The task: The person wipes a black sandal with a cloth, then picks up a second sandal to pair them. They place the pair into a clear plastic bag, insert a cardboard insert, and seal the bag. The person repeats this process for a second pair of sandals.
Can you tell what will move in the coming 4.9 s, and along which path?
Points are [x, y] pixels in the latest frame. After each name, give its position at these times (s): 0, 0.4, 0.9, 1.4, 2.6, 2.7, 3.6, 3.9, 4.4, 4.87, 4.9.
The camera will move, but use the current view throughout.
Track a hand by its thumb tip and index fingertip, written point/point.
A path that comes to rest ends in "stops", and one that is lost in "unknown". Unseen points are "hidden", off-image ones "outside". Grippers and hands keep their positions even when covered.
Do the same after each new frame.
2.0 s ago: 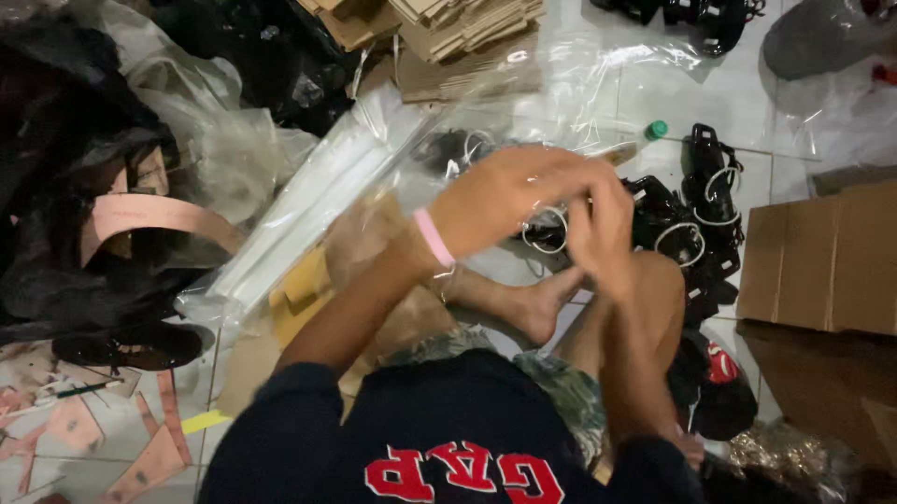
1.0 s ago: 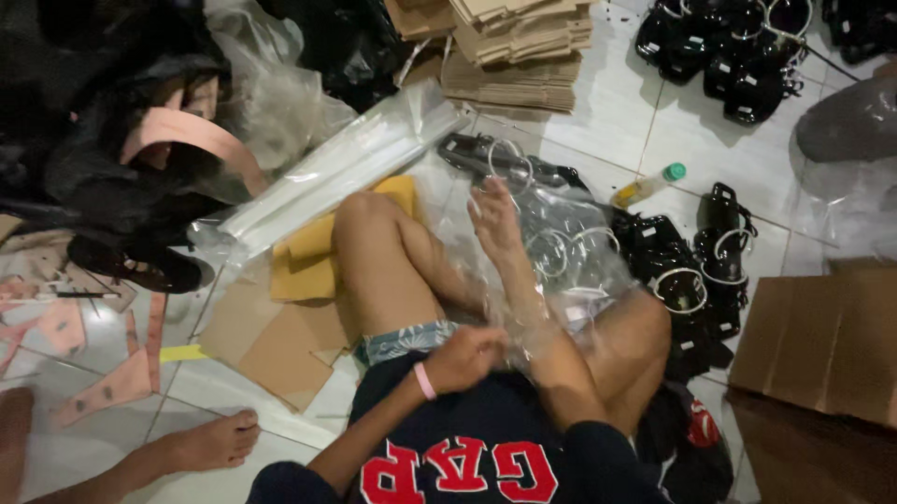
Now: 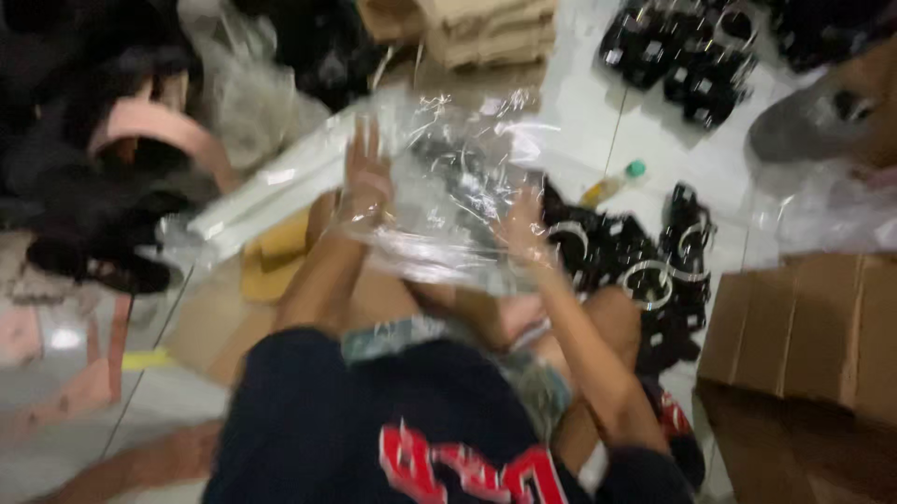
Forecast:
clear plastic bag: [448, 196] [472, 289] [463, 315] [451, 279] [453, 330] [453, 330] [453, 330] [455, 277] [448, 286] [467, 200] [442, 188]
brown cardboard insert: hidden hidden [486, 8] [497, 12] [396, 202] [396, 197] [593, 176] [636, 396] [619, 352] [557, 329] [557, 326]
left hand: [462, 254]/[469, 240] [476, 357]/[506, 344] [426, 317]/[426, 272] [381, 281]/[379, 259] [325, 171]/[314, 146] [350, 201]/[337, 175] [509, 229]/[443, 155] [472, 274]/[478, 237] [470, 255]/[480, 233] [545, 255]/[558, 248] [541, 247]/[552, 239]
right hand: [494, 211]/[524, 153] [499, 253]/[484, 231] [442, 72]/[463, 19] [477, 49]/[467, 38] [445, 130]/[445, 122] [446, 132]/[445, 124] [613, 284]/[640, 254] [659, 426]/[661, 414] [625, 418]/[644, 399] [552, 382]/[562, 371] [550, 378]/[561, 366]

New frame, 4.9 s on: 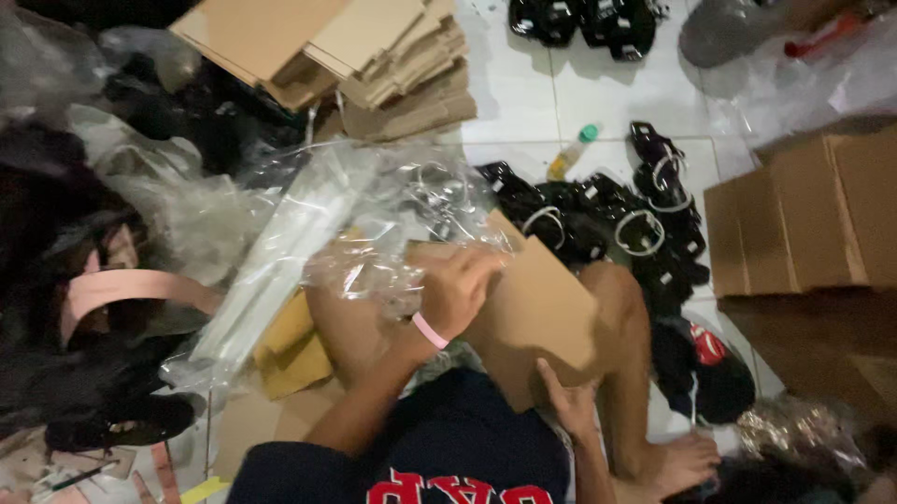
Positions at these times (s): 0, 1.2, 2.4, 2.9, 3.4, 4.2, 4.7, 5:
clear plastic bag: [378, 224] [379, 156] [350, 147] [290, 216] [517, 152] [400, 222] [515, 188] [508, 181]
brown cardboard insert: [540, 315] [478, 219] [503, 232] [449, 238] [606, 251] [468, 303] [504, 188] [494, 172]
left hand: [480, 257]/[487, 246] [391, 242]/[385, 228] [467, 181]/[471, 151] [351, 225]/[345, 221] [476, 221]/[475, 215] [464, 250]/[460, 243] [484, 306]/[440, 258] [460, 299]/[464, 290]
right hand: [550, 367]/[558, 351] [510, 272]/[502, 255] [507, 283]/[518, 266] [494, 269]/[487, 257] [588, 310]/[588, 297] [487, 324]/[476, 297] [544, 260]/[555, 244] [519, 241]/[517, 231]

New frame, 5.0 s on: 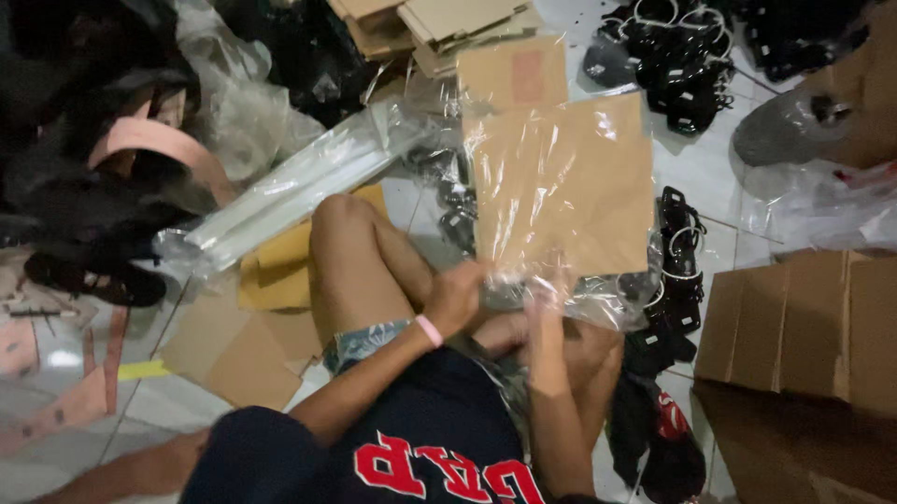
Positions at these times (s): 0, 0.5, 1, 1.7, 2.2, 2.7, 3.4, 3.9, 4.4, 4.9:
clear plastic bag: [561, 196] [531, 267] [545, 272] [514, 243] [475, 251] [529, 232] [489, 229] [447, 277] [458, 257] [458, 257]
brown cardboard insert: [558, 179] [506, 197] [514, 237] [475, 227] [476, 230] [463, 237] stops
left hand: [487, 286]/[494, 279] [516, 425]/[522, 425] [457, 371]/[457, 380] [517, 340]/[527, 312] [450, 234]/[454, 179] [467, 272]/[459, 234] [421, 235]/[383, 187] [368, 273]/[343, 232] [420, 340]/[416, 309] [470, 398]/[475, 376]
right hand: [554, 254]/[554, 245] [525, 234]/[539, 217] [528, 246]/[540, 212] [486, 246]/[484, 210] [484, 272]/[496, 228] [480, 299]/[482, 267] [406, 286]/[406, 272] [548, 338]/[561, 316] [536, 282]/[546, 272] [552, 277]/[549, 268]

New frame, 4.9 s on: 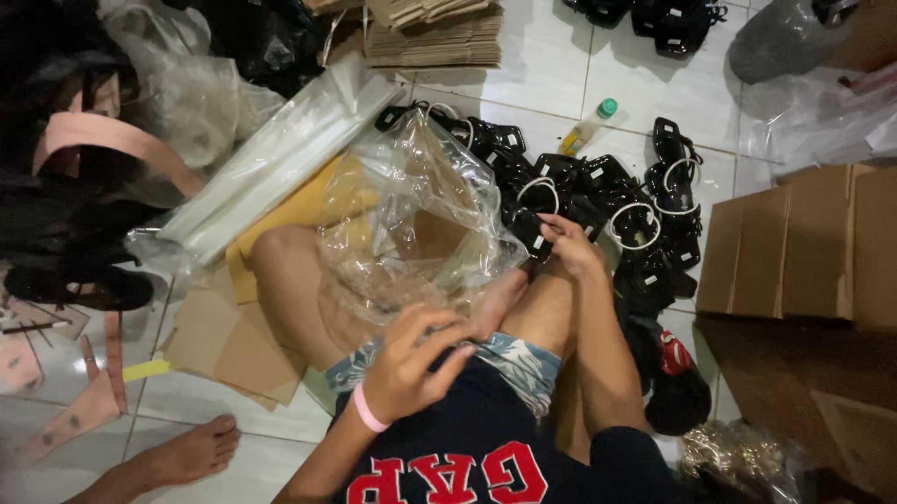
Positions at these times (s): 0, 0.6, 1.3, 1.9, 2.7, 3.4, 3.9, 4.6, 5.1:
clear plastic bag: [418, 217] [418, 217] [418, 217] [418, 217] [418, 217] [392, 205] [368, 215] [446, 218] [473, 218]
black sandal with white ring strap: [540, 203] [592, 179] [535, 228] [536, 225] [597, 298] [391, 218] [387, 238] hidden hidden
black sandal with white ring strap: [547, 217] [620, 239] [672, 334] [569, 237] [622, 272] [420, 207] [412, 230] [439, 214] [452, 205]
left hand: [468, 351]/[468, 329] [572, 308]/[538, 242] [520, 210]/[552, 206] [563, 271]/[560, 218] [493, 299]/[452, 238] [343, 202]/[342, 194] [302, 184]/[317, 182] [534, 293]/[531, 247] [453, 268]/[453, 278]
right hand: [545, 227]/[541, 218] [636, 297]/[639, 278] [671, 398]/[675, 358] [562, 327]/[583, 290] [548, 323]/[588, 261] [422, 265]/[448, 204] [453, 256]/[442, 216] [431, 249]/[449, 189] [440, 254]/[456, 204]

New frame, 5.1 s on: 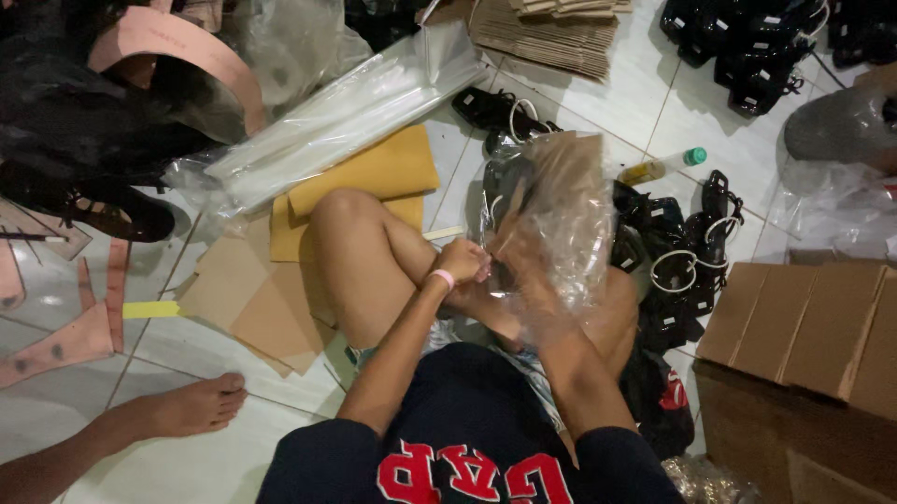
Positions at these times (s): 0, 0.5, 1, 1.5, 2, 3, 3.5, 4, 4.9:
clear plastic bag: [549, 224] [547, 220] [529, 203] [532, 192] [579, 225] stops
black sandal with white ring strap: [512, 193] [507, 242] stops
black sandal with white ring strap: [670, 256] [670, 256] [670, 256] [670, 256] [671, 253] [606, 288] [627, 280] [605, 260] [597, 270]
black sandal with white ring strap: [673, 294] [673, 294] [673, 294] [673, 294] [681, 306] [578, 366] [594, 374] [588, 386] [641, 288]
left hand: [490, 257]/[486, 267] [470, 256]/[473, 263] [477, 206]/[478, 198] [478, 210]/[478, 207] [441, 263]/[436, 259] [653, 319]/[656, 309] [681, 302]/[684, 279] [670, 252]/[693, 261] [678, 298]/[692, 287]
right hand: [484, 241]/[517, 194] [504, 266]/[507, 225] [608, 214]/[602, 205] [524, 246]/[522, 235] [673, 254]/[697, 234] [690, 399]/[677, 343] [620, 444]/[608, 409] [619, 476]/[614, 434] [655, 383]/[683, 352]

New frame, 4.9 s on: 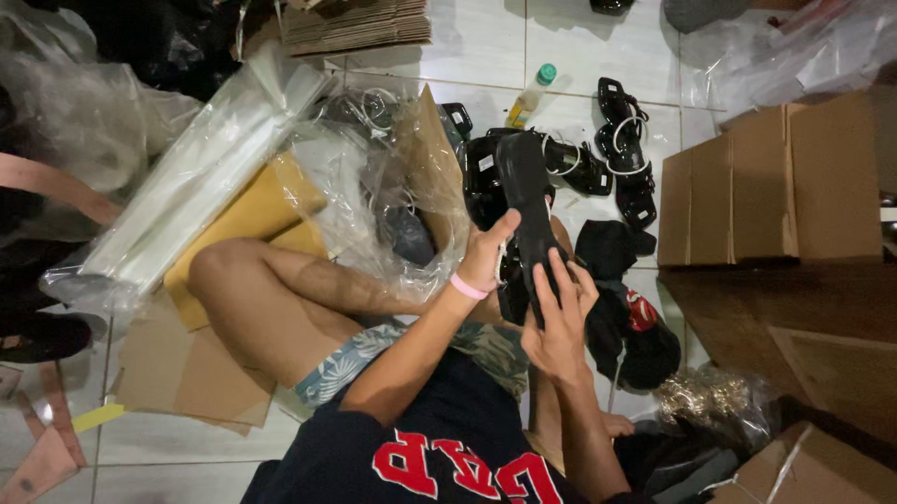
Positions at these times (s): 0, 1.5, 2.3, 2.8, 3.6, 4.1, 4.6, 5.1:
clear plastic bag: [385, 189] [379, 189] [429, 177] [426, 188] [416, 184] [417, 189] [405, 180] [405, 180]
black sandal with white ring strap: [491, 217] [393, 180] hidden hidden hidden hidden hidden hidden
black sandal with white ring strap: [528, 217] [399, 176] [394, 202] [408, 212] stops
left hand: [516, 216]/[531, 199] [305, 159]/[307, 148] [291, 196]/[304, 185] [341, 143]/[353, 140] [370, 155]/[377, 139] [327, 204]/[316, 192] [395, 297]/[394, 292] [506, 313]/[505, 300]
right hand: [537, 302]/[536, 264] [387, 234]/[398, 175] [371, 212]/[392, 170] [476, 253]/[473, 243] [437, 264]/[425, 257] [535, 252]/[531, 237] [594, 188]/[615, 158] [598, 196]/[633, 172]

